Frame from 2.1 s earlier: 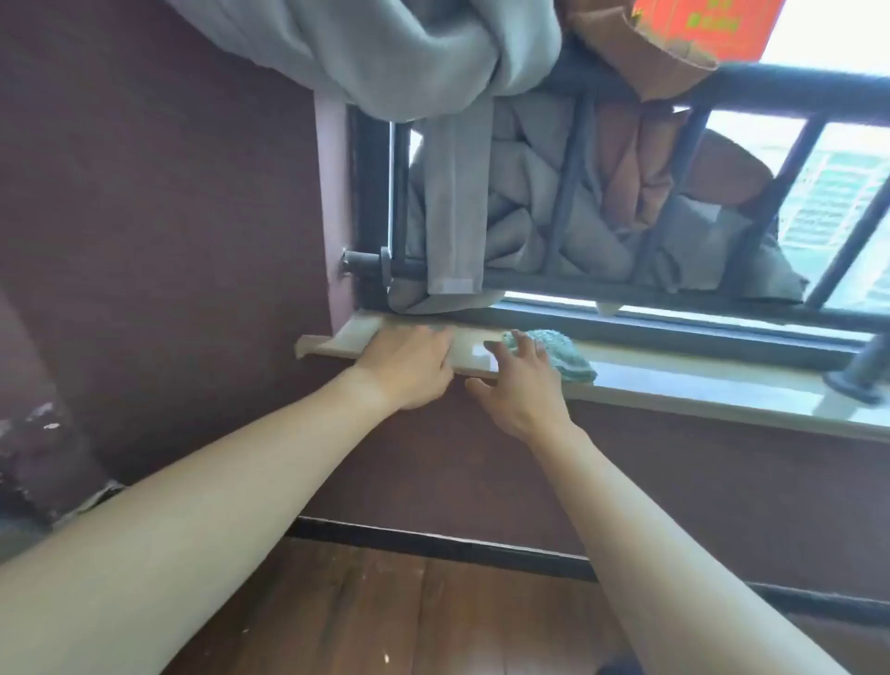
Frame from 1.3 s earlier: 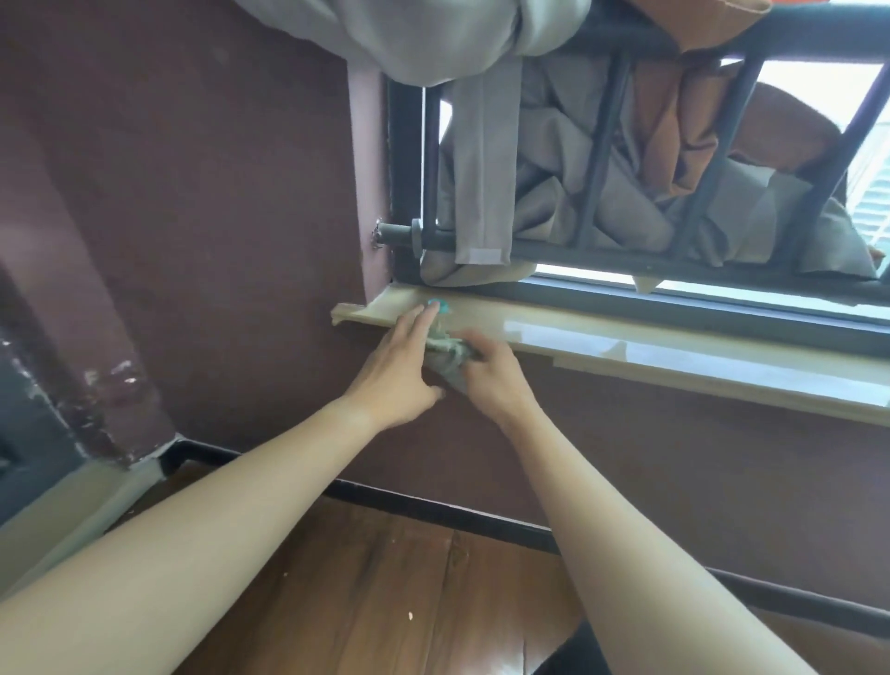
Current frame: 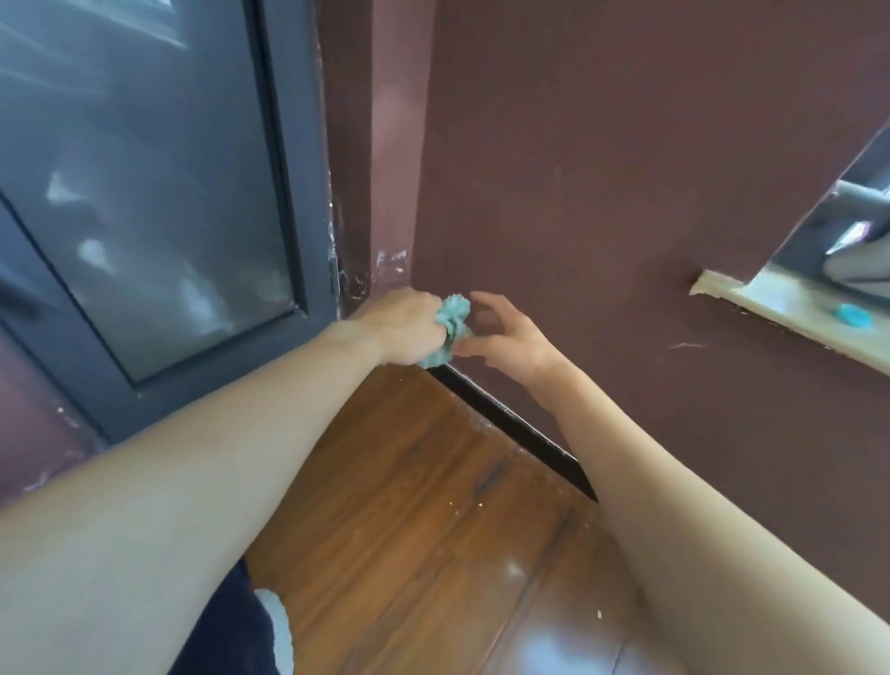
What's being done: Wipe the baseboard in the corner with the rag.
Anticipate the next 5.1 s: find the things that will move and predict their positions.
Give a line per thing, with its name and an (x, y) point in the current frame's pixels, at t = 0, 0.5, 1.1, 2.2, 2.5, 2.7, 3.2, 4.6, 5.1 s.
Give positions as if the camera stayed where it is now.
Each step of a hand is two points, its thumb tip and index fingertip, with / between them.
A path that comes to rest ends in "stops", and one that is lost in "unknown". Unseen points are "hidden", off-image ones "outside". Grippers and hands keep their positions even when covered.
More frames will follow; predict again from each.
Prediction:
light green rag: (449, 328) (464, 312) (432, 317) (403, 332) (413, 335) (442, 358) (424, 343) (413, 344) (413, 352)
left hand: (434, 330)/(431, 341) (447, 311)/(456, 306) (413, 315)/(408, 320) (401, 341)/(398, 345) (421, 347)/(409, 339) (440, 375)/(443, 370) (431, 359)/(423, 350) (397, 358)/(397, 353) (406, 378)/(404, 360)
right hand: (455, 347)/(470, 299) (508, 321)/(491, 314) (464, 322)/(456, 318) (416, 361)/(413, 359) (428, 371)/(424, 373) (437, 379)/(435, 383) (440, 377)/(437, 381) (435, 376)/(431, 380) (439, 383)/(434, 385)

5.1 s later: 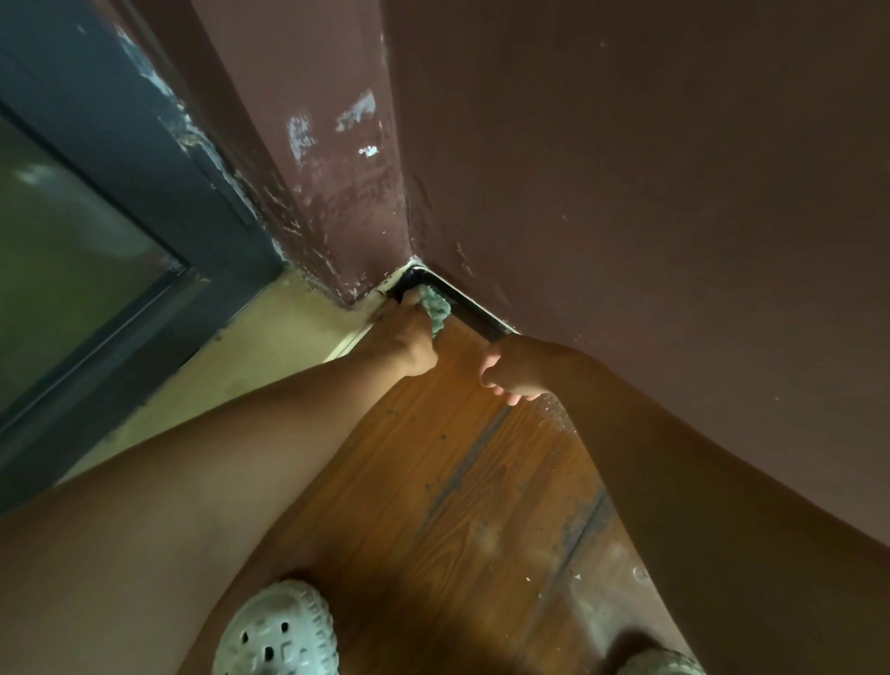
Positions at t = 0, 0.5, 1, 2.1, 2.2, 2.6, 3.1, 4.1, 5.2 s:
light green rag: (432, 308) (449, 330) (476, 362) (497, 370) (500, 370) (549, 429) (556, 394) (488, 323) (559, 368)
left hand: (426, 348)/(419, 310) (431, 369)/(439, 330) (450, 385)/(463, 356) unknown
right hand: (490, 378)/(479, 374) (489, 377)/(481, 373) (505, 386)/(494, 384) (556, 414)/(545, 415) (559, 418)/(546, 416) (584, 454)/(572, 450) (571, 463)/(557, 452) (597, 424)/(582, 426) (626, 455)/(612, 449)

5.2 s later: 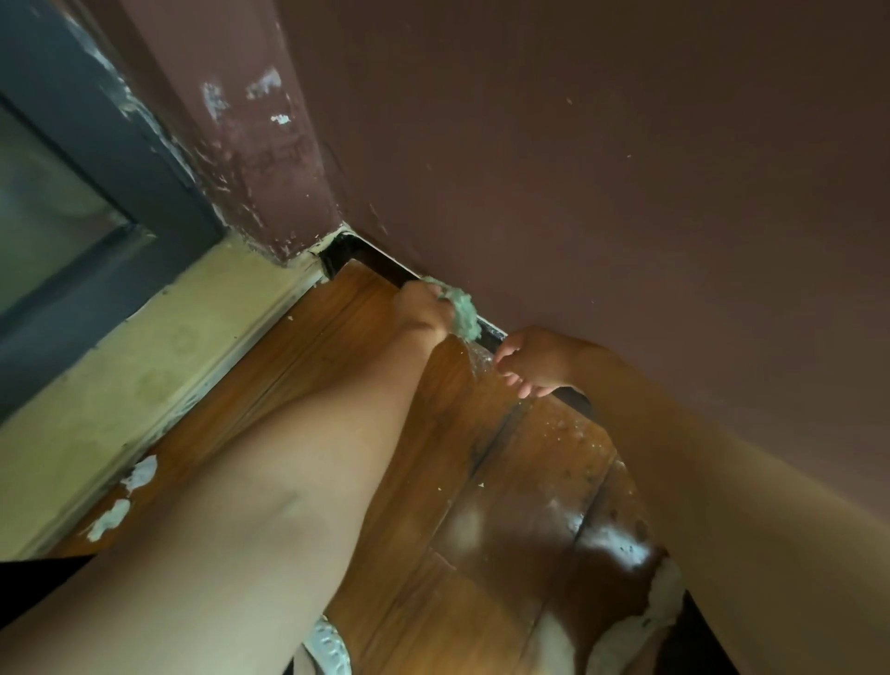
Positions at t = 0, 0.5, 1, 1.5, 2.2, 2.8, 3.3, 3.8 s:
light green rag: (459, 309) (486, 337) (506, 345) (471, 325) (493, 343) (498, 343) (451, 321) (448, 329)
left hand: (444, 304)/(444, 300) (462, 325)/(468, 309) (498, 356)/(497, 345) (459, 329)/(458, 315) (482, 347)/(482, 334) (485, 350)/(490, 343) (439, 315)/(435, 310) (452, 346)/(433, 332)
right hand: (499, 364)/(492, 364) (510, 367)/(501, 364) (510, 379)/(499, 380) (537, 381)/(528, 380) (529, 381)/(520, 380) (538, 383)/(529, 379) (554, 389)/(544, 390) (564, 391)/(553, 389)

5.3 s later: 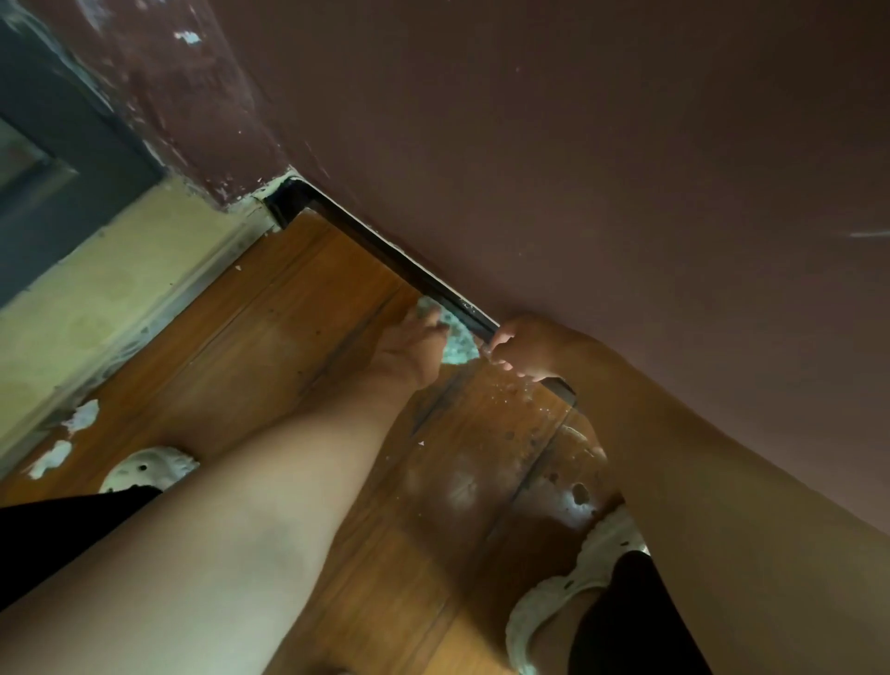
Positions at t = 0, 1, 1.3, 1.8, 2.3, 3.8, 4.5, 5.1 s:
light green rag: (452, 334) (464, 401) (438, 399) (465, 329) (483, 355) (505, 381) (450, 349) (503, 339)
left hand: (429, 357)/(445, 324) (442, 420)/(457, 388) (418, 404)/(419, 388) (455, 348)/(455, 324) (471, 388)/(481, 362) (488, 401)/(505, 374) (446, 343)/(439, 346) (506, 334)/(492, 327)
right hand: (494, 352)/(487, 355) (501, 410)/(494, 408) (522, 412)/(515, 409) (537, 385)/(528, 388) (550, 387)/(542, 389) (563, 408)/(553, 401) (540, 395)/(532, 394) (535, 395)/(527, 397)

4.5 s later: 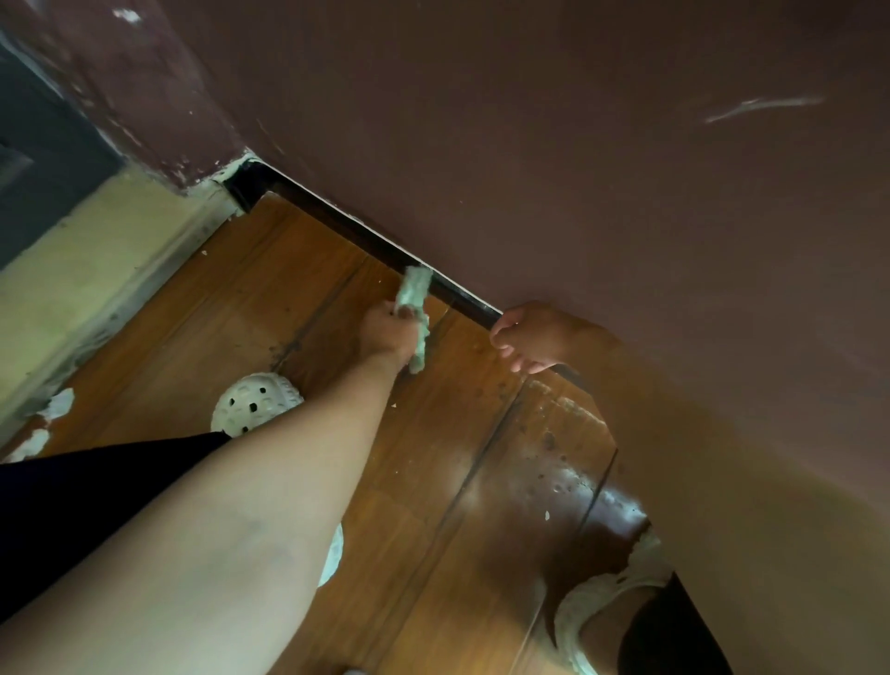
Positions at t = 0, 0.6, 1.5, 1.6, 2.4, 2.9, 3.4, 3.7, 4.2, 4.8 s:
light green rag: (414, 312) (464, 298) (428, 272) (450, 286) (478, 308) (496, 323) (480, 321) (544, 364) (514, 348) (533, 356)
left hand: (409, 306)/(404, 310) (466, 292)/(453, 289) (441, 264)/(405, 254) (457, 276)/(425, 263) unknown
right hand: (497, 342)/(491, 343) (493, 343)/(487, 347) (543, 367)/(541, 349) (545, 363)/(546, 352) (569, 377)/(572, 365) (566, 379)/(568, 360) (570, 386)/(576, 370) (583, 392)/(583, 377) (582, 395)/(582, 378) (612, 400)/(607, 389)

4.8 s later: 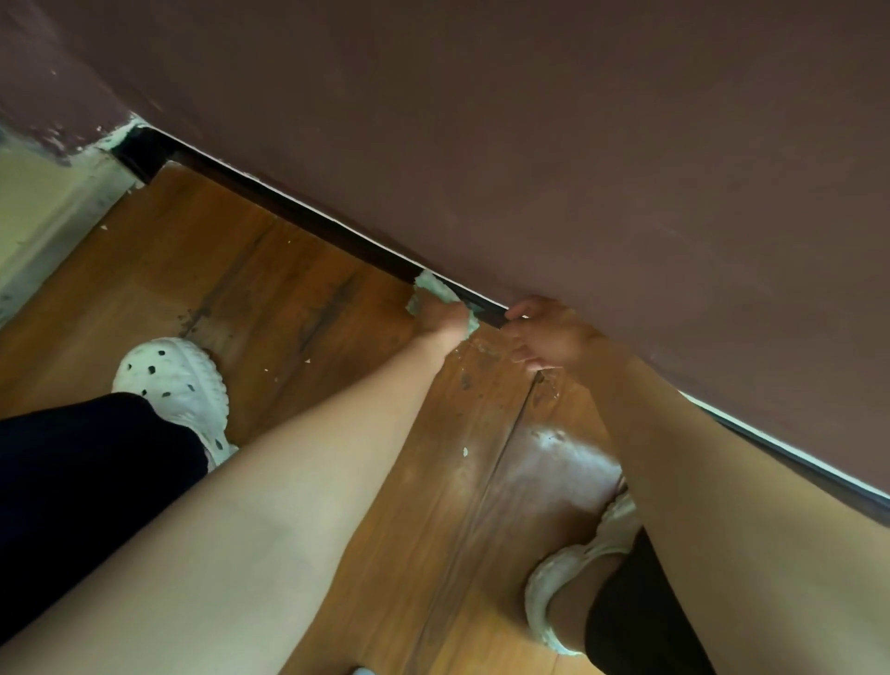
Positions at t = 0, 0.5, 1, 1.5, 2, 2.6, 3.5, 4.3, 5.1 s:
light green rag: (441, 298) (446, 290) (460, 321) (489, 328) (459, 300) (490, 350) (517, 368) (516, 332) (509, 331)
left hand: (457, 307)/(431, 297) (454, 304)/(444, 278) (468, 325)/(464, 295) (480, 314)/(470, 296) (464, 331)/(454, 312) (486, 379)/(488, 366) (512, 401)/(523, 388) (508, 321)/(500, 306) (505, 307)/(484, 303)
right hand: (505, 326)/(504, 318) (499, 366)/(482, 372) (520, 374)/(507, 353) (554, 378)/(551, 357) (548, 353)/(541, 357) (580, 391)/(572, 398) (579, 397)/(570, 402) (589, 393)/(574, 401) (616, 373)/(601, 374)

